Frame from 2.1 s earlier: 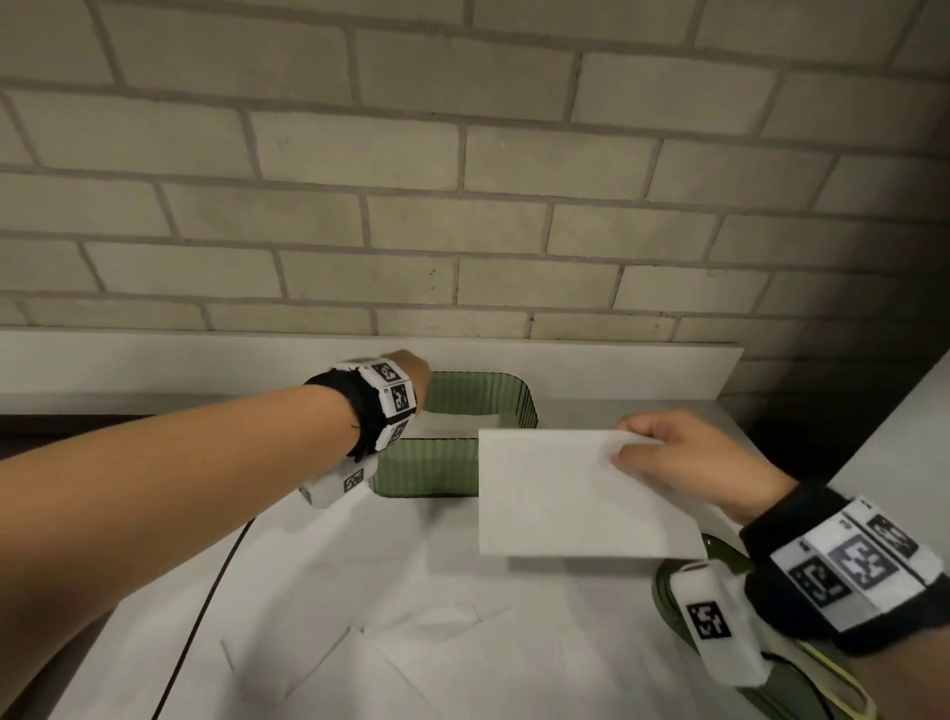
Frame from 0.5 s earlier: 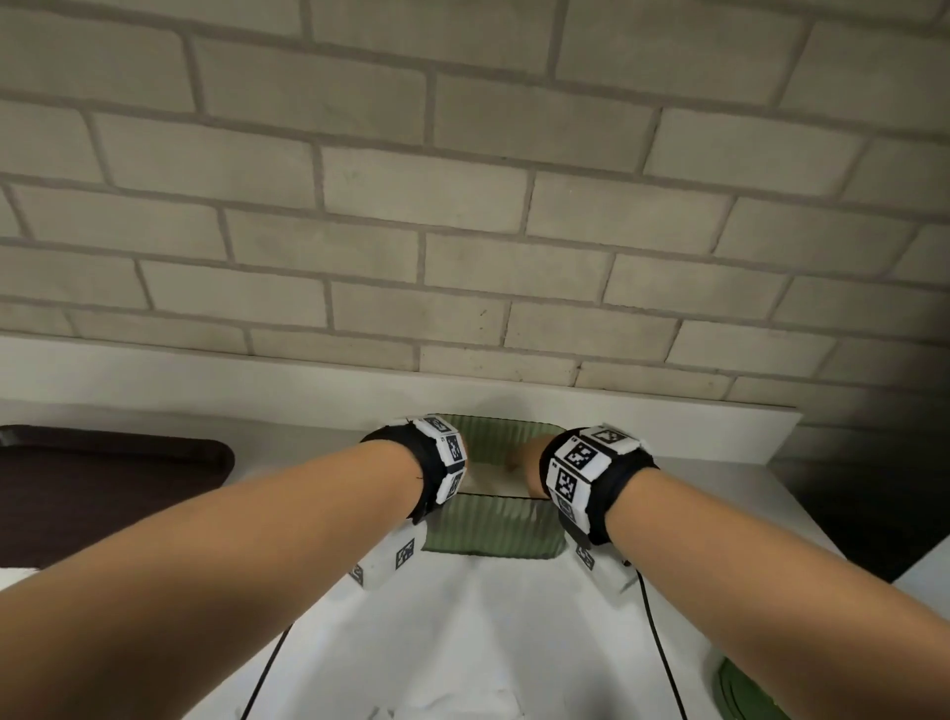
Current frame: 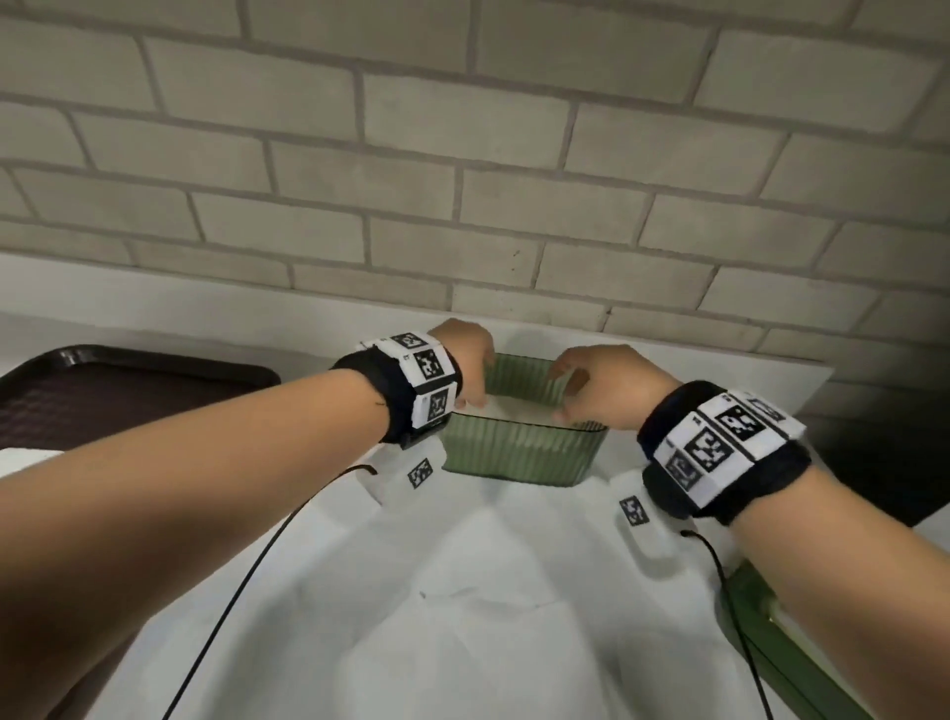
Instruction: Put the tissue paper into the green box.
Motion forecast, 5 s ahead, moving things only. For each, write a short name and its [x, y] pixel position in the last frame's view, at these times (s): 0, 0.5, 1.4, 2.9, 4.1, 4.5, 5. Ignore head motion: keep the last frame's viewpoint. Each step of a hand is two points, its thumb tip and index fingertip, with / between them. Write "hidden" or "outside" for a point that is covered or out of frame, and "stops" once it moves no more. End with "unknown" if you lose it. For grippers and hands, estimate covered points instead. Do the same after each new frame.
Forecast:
white tissue sheet: hidden hidden hidden outside outside [758, 662] [555, 366]
white tissue sheet: hidden hidden hidden outside outside [339, 664] [325, 631]
left hand: [483, 404]/[480, 373] [385, 561]/[389, 537] outside outside/[421, 701] [357, 665]/[349, 683] [253, 605]/[293, 617] [241, 607]/[280, 585]
right hand: [555, 412]/[547, 374] [656, 702]/[654, 658] outside outside outside [813, 598]/[814, 621] [615, 341]/[613, 336]

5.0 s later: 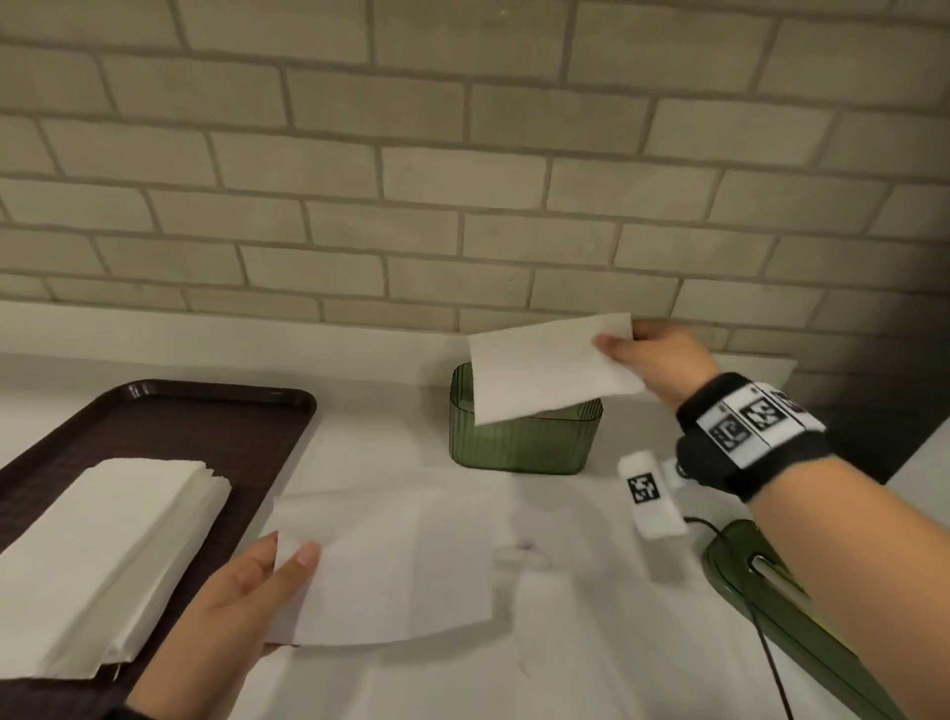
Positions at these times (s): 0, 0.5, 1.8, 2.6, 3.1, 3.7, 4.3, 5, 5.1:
white tissue sheet: [549, 365] [518, 385] hidden hidden hidden hidden hidden hidden hidden
white tissue sheet: [386, 567] [359, 570] [362, 455] [519, 364] [521, 399] [520, 411] stops
white tissue sheet: hidden hidden hidden hidden hidden hidden [691, 694] [687, 587] [693, 557]
left hand: [322, 550]/[348, 537] [309, 563]/[338, 538] [314, 440]/[346, 429] [464, 351]/[462, 358] [479, 383]/[475, 351] [508, 489]/[503, 477] [591, 671]/[569, 605] [536, 560]/[530, 556] [558, 591]/[538, 557]
right hand: [595, 340]/[595, 338] [571, 349]/[587, 361] [472, 417]/[480, 405] [565, 357]/[563, 355] [570, 390]/[568, 362] [589, 466]/[582, 450] outside/[728, 704] [752, 549]/[770, 565] [764, 497]/[756, 494]

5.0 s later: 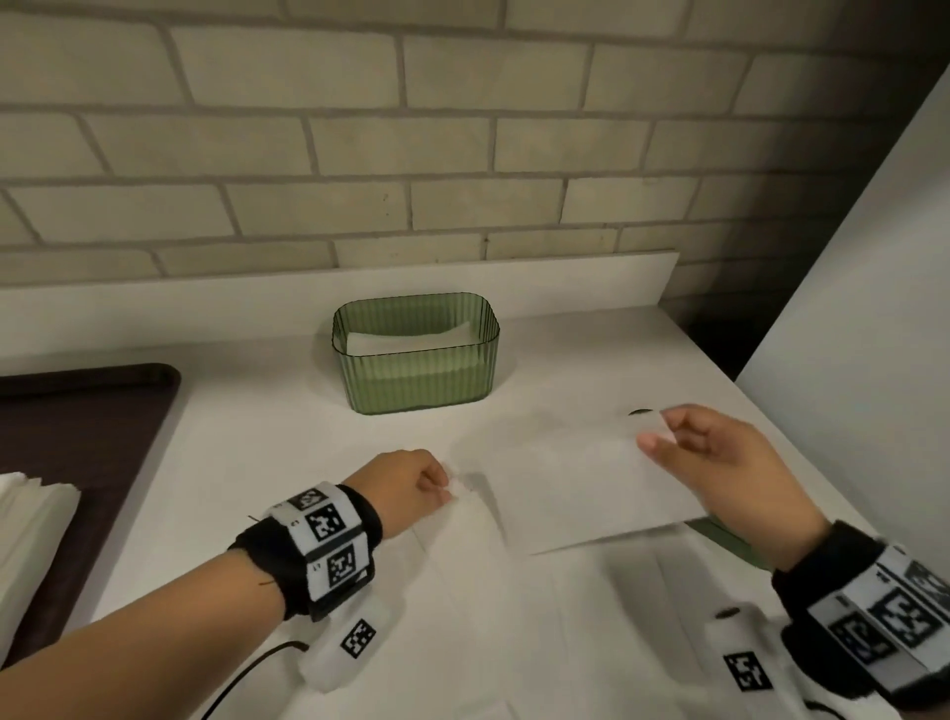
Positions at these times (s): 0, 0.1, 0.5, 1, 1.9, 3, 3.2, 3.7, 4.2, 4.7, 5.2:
white tissue sheet: [586, 484] [590, 456] [523, 329] [407, 299] [412, 340] hidden hidden hidden hidden hidden hidden
white tissue sheet: hidden hidden [501, 564] [501, 564] [420, 477] [413, 335] stops
white tissue sheet: hidden hidden hidden hidden hidden hidden [474, 590] [474, 590] [476, 440] [422, 268] [403, 308]
white tissue sheet: hidden hidden hidden hidden hidden hidden hidden [407, 583] [407, 583] [407, 583] [402, 538]
left hand: [448, 491]/[443, 488] [473, 515]/[452, 487] [485, 524]/[477, 490] [478, 507]/[477, 494] [373, 420]/[357, 423] [360, 328]/[349, 324] [366, 338]/[351, 330] [399, 307]/[381, 301] [403, 554]/[401, 498] [411, 579]/[411, 540] [410, 538]/[390, 535]
right hand: [640, 437]/[655, 448] [646, 387]/[640, 385] [551, 249]/[543, 254] [459, 267]/[453, 271] [478, 320]/[474, 317] [485, 482]/[486, 462] [480, 581]/[469, 539] [470, 585]/[472, 555] [490, 361]/[506, 372] [487, 230]/[489, 259] [467, 286]/[478, 291]

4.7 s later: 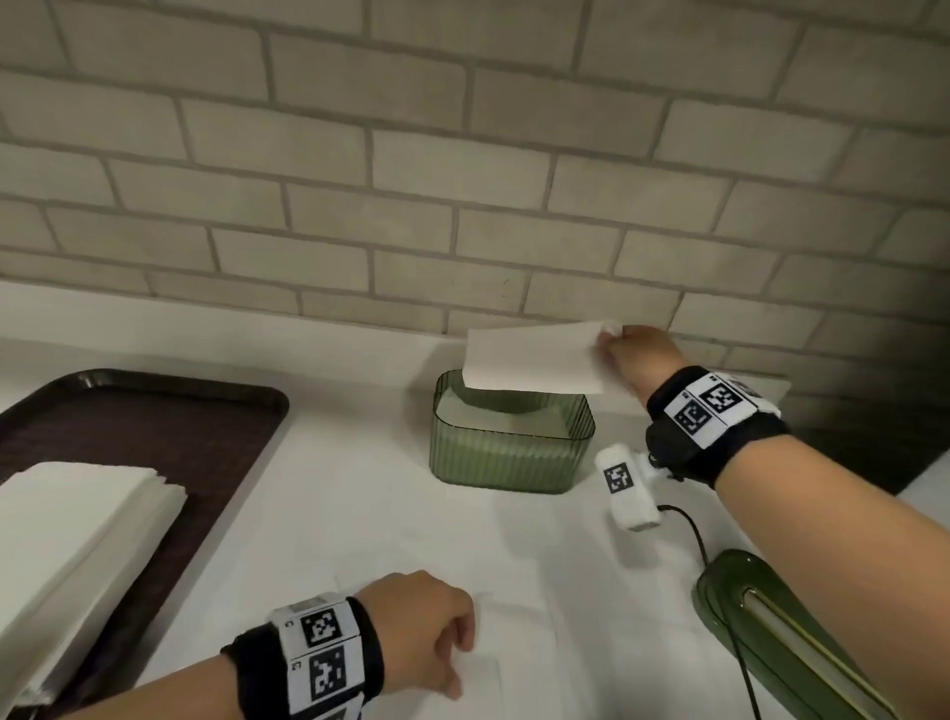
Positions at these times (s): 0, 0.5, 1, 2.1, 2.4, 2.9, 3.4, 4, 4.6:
white tissue sheet: [537, 358] [506, 387] [497, 412] hidden hidden hidden hidden hidden hidden
white tissue sheet: [468, 690] [481, 641] [464, 549] [501, 402] [506, 412] [502, 419] stops
left hand: [470, 684]/[474, 636] [486, 642]/[468, 633] [438, 471]/[418, 471] [464, 374]/[442, 369] [470, 398]/[446, 389] [477, 394]/[460, 349] [335, 517]/[315, 512] [285, 691]/[278, 628] [277, 646]/[268, 645]
right hand: [602, 332]/[598, 357] [568, 377]/[575, 382] [552, 402]/[557, 395] [586, 626]/[578, 599] [536, 693]/[540, 623] [430, 688]/[435, 631] [398, 689]/[412, 649] [404, 687]/[412, 635] [406, 697]/[402, 642]

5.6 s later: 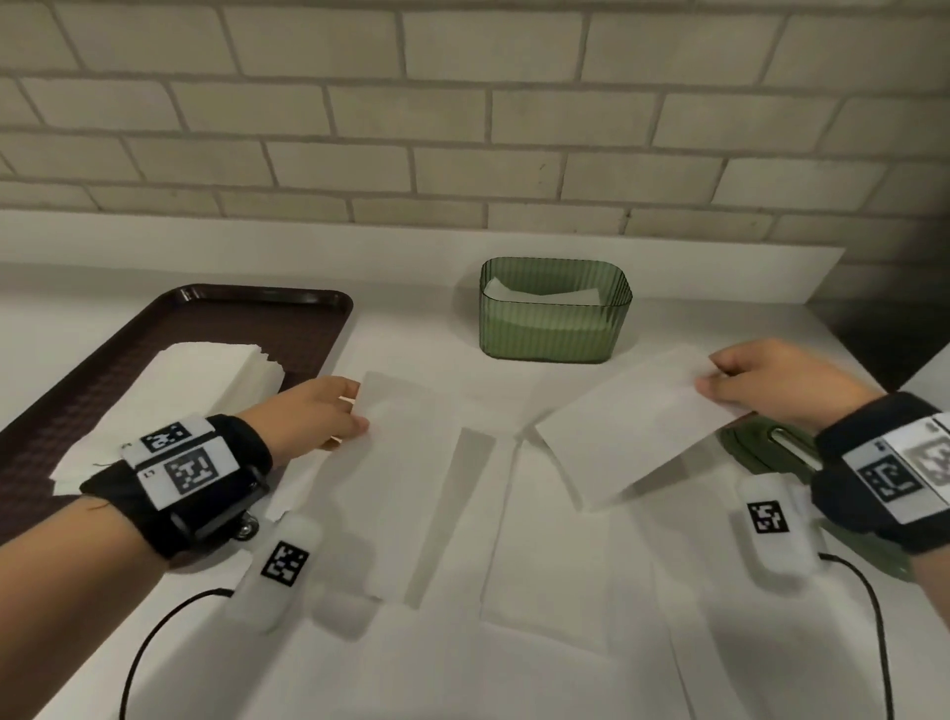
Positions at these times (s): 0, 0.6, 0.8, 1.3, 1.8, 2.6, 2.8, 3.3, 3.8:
white tissue sheet: [635, 423] [651, 430] [674, 416] [667, 367] [641, 300] [542, 274] [580, 281] [546, 305] hidden
white tissue sheet: [393, 482] [485, 458] [489, 461] [492, 470] [489, 465] [461, 306] [476, 273] [538, 271] [550, 296]
left hand: [369, 422]/[378, 407] [434, 420]/[429, 417] [444, 390]/[424, 367] [501, 426]/[492, 389] [504, 404]/[507, 396] [412, 237]/[414, 243] [418, 224]/[420, 226] [479, 242]/[482, 243] [496, 267]/[497, 267]
right hand: [702, 380]/[702, 395] [725, 386]/[721, 406] [744, 369]/[750, 397] [737, 334]/[727, 350] [702, 265]/[690, 279] [595, 286]/[598, 290] [593, 295]/[602, 288] [633, 258]/[627, 248] [636, 269]/[621, 274]

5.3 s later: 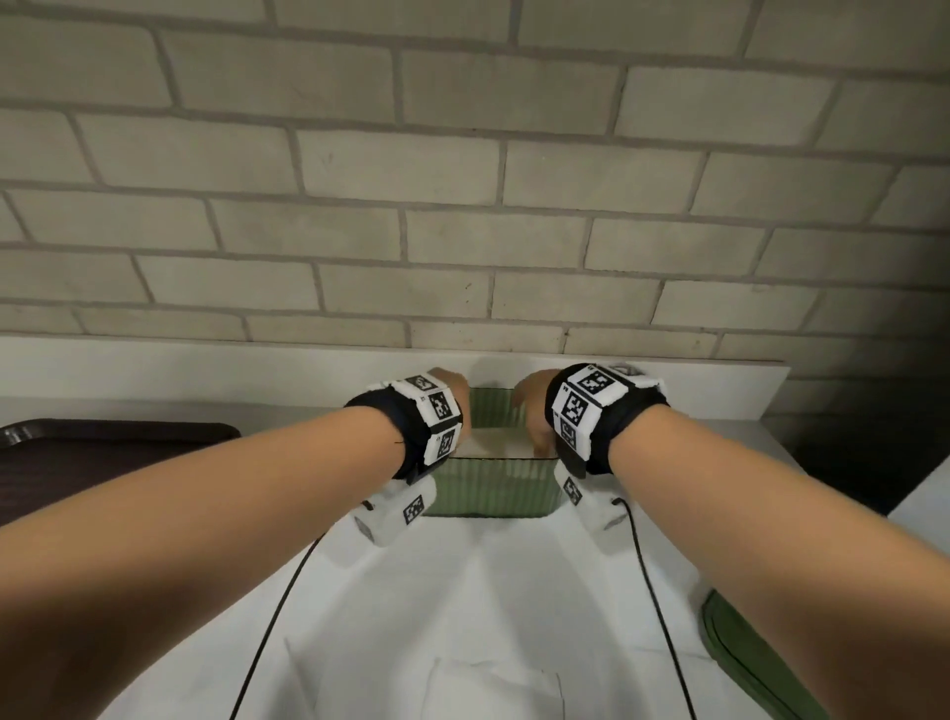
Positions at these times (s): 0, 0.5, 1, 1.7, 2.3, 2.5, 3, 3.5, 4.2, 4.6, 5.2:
white tissue sheet: [497, 442] [490, 449] [481, 458] stops
white tissue sheet: [494, 692] [494, 692] [494, 692] [494, 692] outside outside outside outside outside [407, 662] [422, 406]
white tissue sheet: hidden hidden hidden outside outside outside outside outside outside outside [644, 449]

